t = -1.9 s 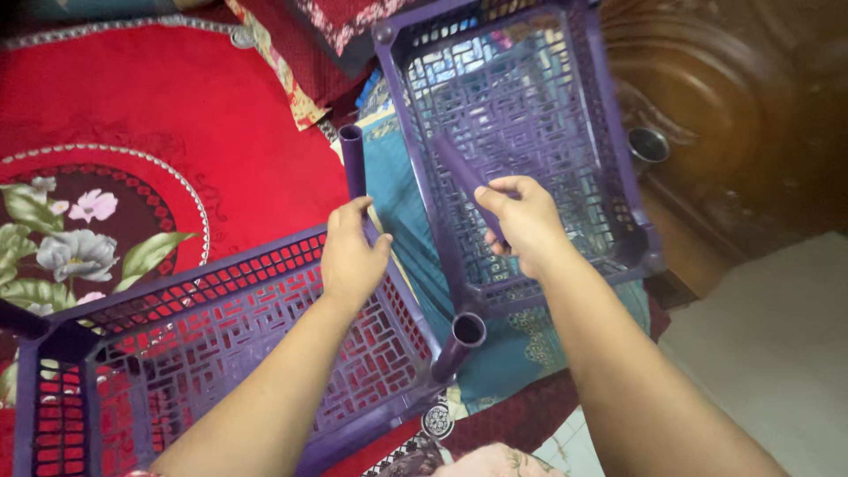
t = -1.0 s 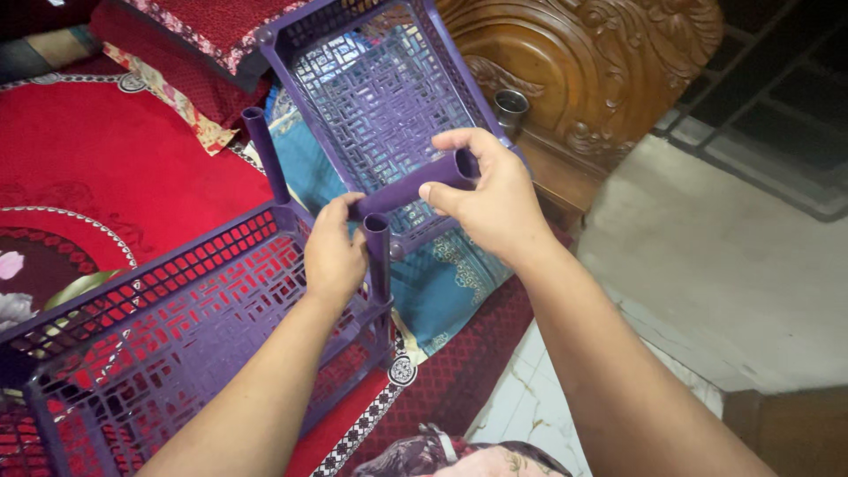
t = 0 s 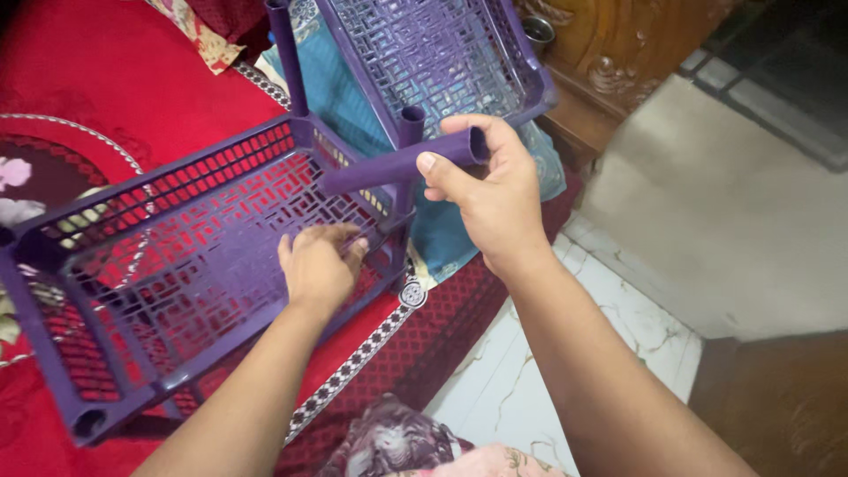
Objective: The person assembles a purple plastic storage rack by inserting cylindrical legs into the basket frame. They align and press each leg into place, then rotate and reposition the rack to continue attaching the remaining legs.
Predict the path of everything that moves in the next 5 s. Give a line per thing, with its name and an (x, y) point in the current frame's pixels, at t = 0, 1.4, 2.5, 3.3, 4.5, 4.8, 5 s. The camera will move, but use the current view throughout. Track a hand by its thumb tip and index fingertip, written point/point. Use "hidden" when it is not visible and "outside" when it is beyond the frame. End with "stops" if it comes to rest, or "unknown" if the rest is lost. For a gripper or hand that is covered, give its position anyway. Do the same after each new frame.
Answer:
purple plastic basket rack: (225, 265) (252, 281) (254, 260) (248, 256) (247, 243) stops
long purple tube leg: (401, 164) (392, 300) (374, 342) (344, 376) (328, 333) (326, 327) (324, 326)
left hand: (362, 247)/(353, 232) (301, 372)/(283, 338) (161, 335)/(138, 313) (284, 419)/(263, 399) (280, 392)/(259, 387) (290, 400)/(265, 391) (289, 398)/(257, 390)
right hand: (426, 159)/(444, 126) (422, 298)/(446, 261) (395, 322)/(410, 304) (305, 396)/(262, 358) (295, 356)/(260, 326) (296, 346)/(262, 316) (295, 347)/(260, 316)

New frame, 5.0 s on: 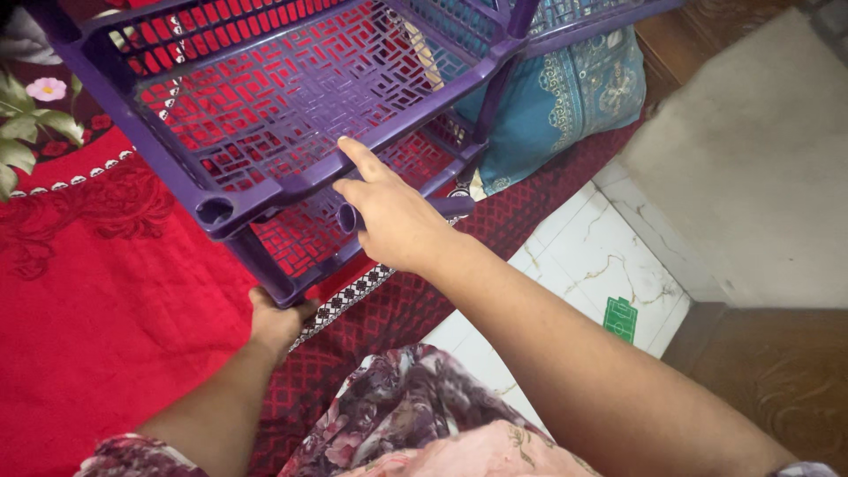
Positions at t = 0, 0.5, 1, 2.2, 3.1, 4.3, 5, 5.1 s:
purple plastic basket rack: (305, 106) (301, 100) (306, 127) (322, 121) (320, 133) (316, 161) (344, 104) (345, 91)
long purple tube leg: (405, 212) (404, 206) (416, 239) (370, 340) (287, 298) (138, 272) (99, 14) outside
short purple plastic foot: hidden (259, 313) (201, 289) hidden hidden hidden (198, 318) (198, 318)
left hand: (315, 299)/(280, 286) (272, 323)/(248, 309) (216, 289)/(171, 293) (233, 256)/(219, 222) (250, 296)/(213, 253) (233, 296)/(180, 286) (198, 134)/(170, 129) (184, 111)/(157, 103)
right hand: (369, 229)/(336, 186) (369, 224)/(335, 179) (379, 255)/(347, 216) (330, 360)/(361, 331) (279, 307)/(302, 265) (374, 277)/(387, 236) (469, 248)/(473, 242) (470, 233)/(473, 227)

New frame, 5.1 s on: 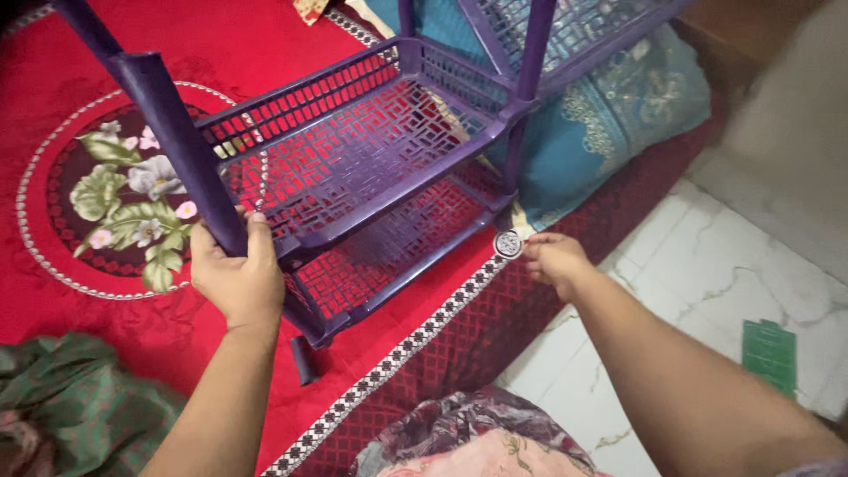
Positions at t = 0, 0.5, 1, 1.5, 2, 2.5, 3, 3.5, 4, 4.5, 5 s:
purple plastic basket rack: (364, 166) (365, 146) (359, 144) (356, 128) (345, 135) (345, 136) (357, 135) (366, 143) (361, 139) (348, 142) (333, 143)
long purple tube leg: (186, 152) (150, 111) (141, 131) (114, 140) (111, 140) (113, 139) (119, 132) (142, 140) (130, 139) (152, 128) (231, 106)
short purple plastic foot: hidden (511, 201) (506, 212) (511, 184) (485, 216) (485, 216) (486, 215) (472, 224) (455, 235) (288, 202) hidden
left hand: (255, 217)/(238, 216) (232, 182)/(221, 178) (215, 182)/(200, 176) (181, 176)/(163, 167) (179, 175)/(165, 167) (184, 179)/(166, 170) (192, 176)/(177, 165) (202, 175)/(189, 163) (203, 180)/(187, 176) (236, 189)/(213, 192) (262, 224)/(212, 186)
right hand: (524, 249)/(529, 242) (502, 214)/(501, 199) (495, 203)/(493, 189) (499, 199)/(516, 177) (505, 207)/(510, 169) (503, 194)/(500, 181) (496, 236)/(485, 221) (505, 258)/(495, 252) (465, 230)/(459, 221) (322, 217)/(314, 194) (217, 217)/(209, 185)

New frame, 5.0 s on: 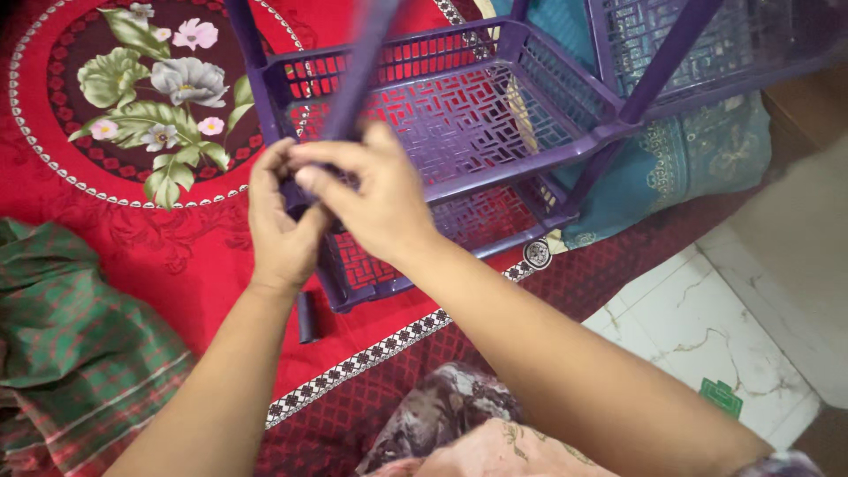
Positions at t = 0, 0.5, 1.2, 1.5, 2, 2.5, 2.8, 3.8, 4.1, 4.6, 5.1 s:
purple plastic basket rack: (437, 139) (429, 145) (405, 139) (417, 141) (423, 157) (421, 190) (431, 221) (457, 213) (457, 213) (427, 208) (446, 207)
long purple tube leg: (358, 73) (409, 141) (407, 127) (411, 133) (442, 165) (501, 209) (500, 252) (444, 321) (489, 316) (491, 320) (493, 341)
short purple plastic foot: (307, 317) (307, 317) (299, 320) (251, 252) hidden hidden hidden hidden hidden hidden hidden
left hand: (331, 199)/(288, 145) (239, 183)/(233, 154) (329, 344)/(316, 332) (276, 270)/(276, 267) (288, 222)/(328, 218) (327, 269)/(372, 269) (349, 299)/(317, 281) (417, 309)/(406, 261) (469, 329)/(467, 292) (361, 309)/(304, 274) (386, 329)/(327, 280)
right hand: (305, 185)/(304, 148) (421, 215)/(418, 182) (418, 207)/(418, 171) (421, 213)/(421, 178) (441, 250)/(447, 215) (508, 241)/(491, 232) (535, 276)/(529, 254) (484, 385)/(490, 341) (469, 363)/(492, 312) (467, 338)/(493, 291) (465, 358)/(494, 321)

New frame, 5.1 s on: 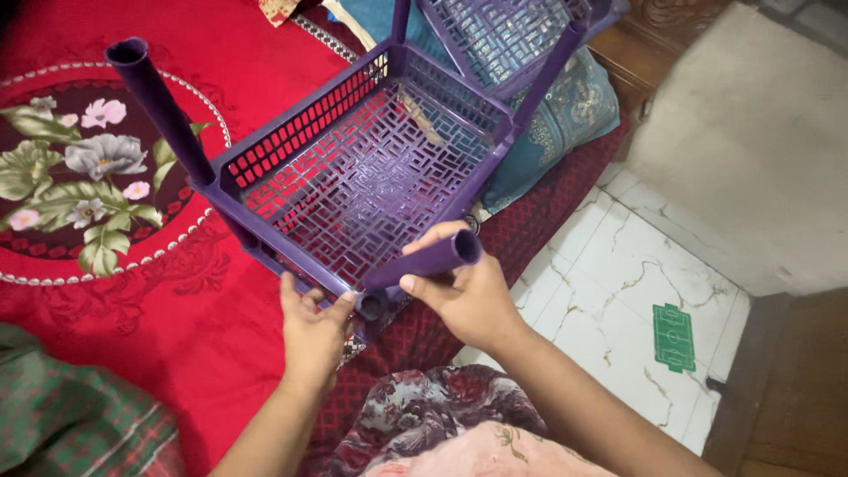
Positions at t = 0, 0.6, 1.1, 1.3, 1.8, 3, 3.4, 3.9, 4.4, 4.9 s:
purple plastic basket rack: (371, 186) (362, 188) (364, 175) (367, 179) (368, 177) (364, 172) stops
long purple tube leg: (421, 262) (425, 247) (413, 220) (416, 214) (413, 210) (421, 191) (416, 181) (417, 188) (411, 174) (419, 178)
left hand: (348, 298)/(289, 274) (338, 267)/(315, 234) (363, 268)/(327, 236) (368, 265)/(331, 235) (373, 276)/(332, 220) (381, 268)/(337, 216) (381, 275)/(331, 214) (382, 276)/(333, 218) (383, 266)/(328, 211) (402, 293)/(354, 252)
right hand: (405, 280)/(418, 247) (407, 266)/(423, 239) (400, 245)/(401, 194) (397, 240)/(408, 188) (404, 256)/(394, 210) (395, 242)/(393, 191) (384, 238)/(397, 195) (386, 237)/(392, 200) (383, 229)/(386, 195) (392, 227)/(402, 187)

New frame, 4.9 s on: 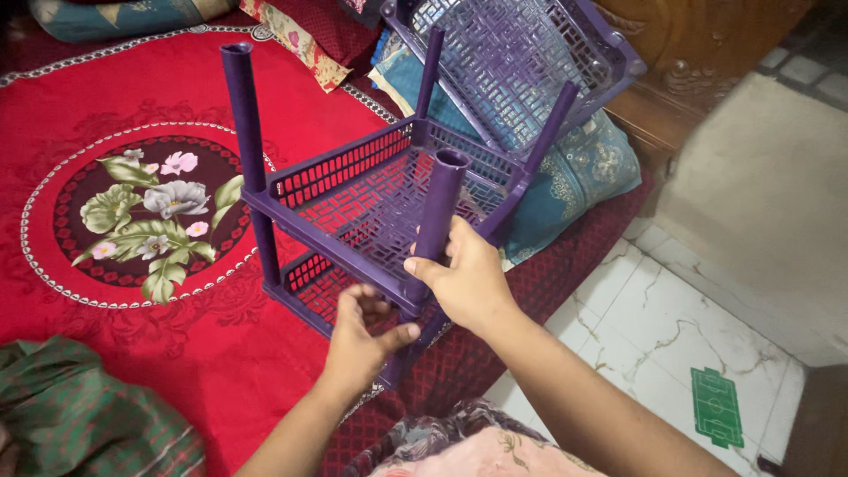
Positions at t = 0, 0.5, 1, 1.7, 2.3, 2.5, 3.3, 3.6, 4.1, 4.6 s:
purple plastic basket rack: (384, 212) (378, 223) (385, 223) (388, 229) (382, 225) (383, 230) (383, 218) (386, 216) (383, 213) (391, 222)
long purple tube leg: (436, 221) (423, 239) (426, 269) (401, 286) (386, 279) (399, 279) (374, 281) (355, 281) (373, 279) (389, 282)
left hand: (418, 327)/(376, 287) (418, 336)/(401, 319) (407, 356)/(396, 339) (374, 325)/(372, 325) (402, 317)/(376, 276) (418, 281)/(399, 264) (407, 290)/(390, 293) (387, 261)/(370, 275) (408, 255)/(390, 283) (428, 289)/(407, 303)
right hand: (410, 264)/(420, 229) (412, 294)/(408, 250) (405, 314)/(410, 275) (383, 328)/(396, 293) (409, 280)/(414, 257) (433, 279)/(441, 254) (409, 367)/(409, 312) (410, 352)/(410, 296) (392, 367)/(397, 300) (395, 371)/(395, 309)

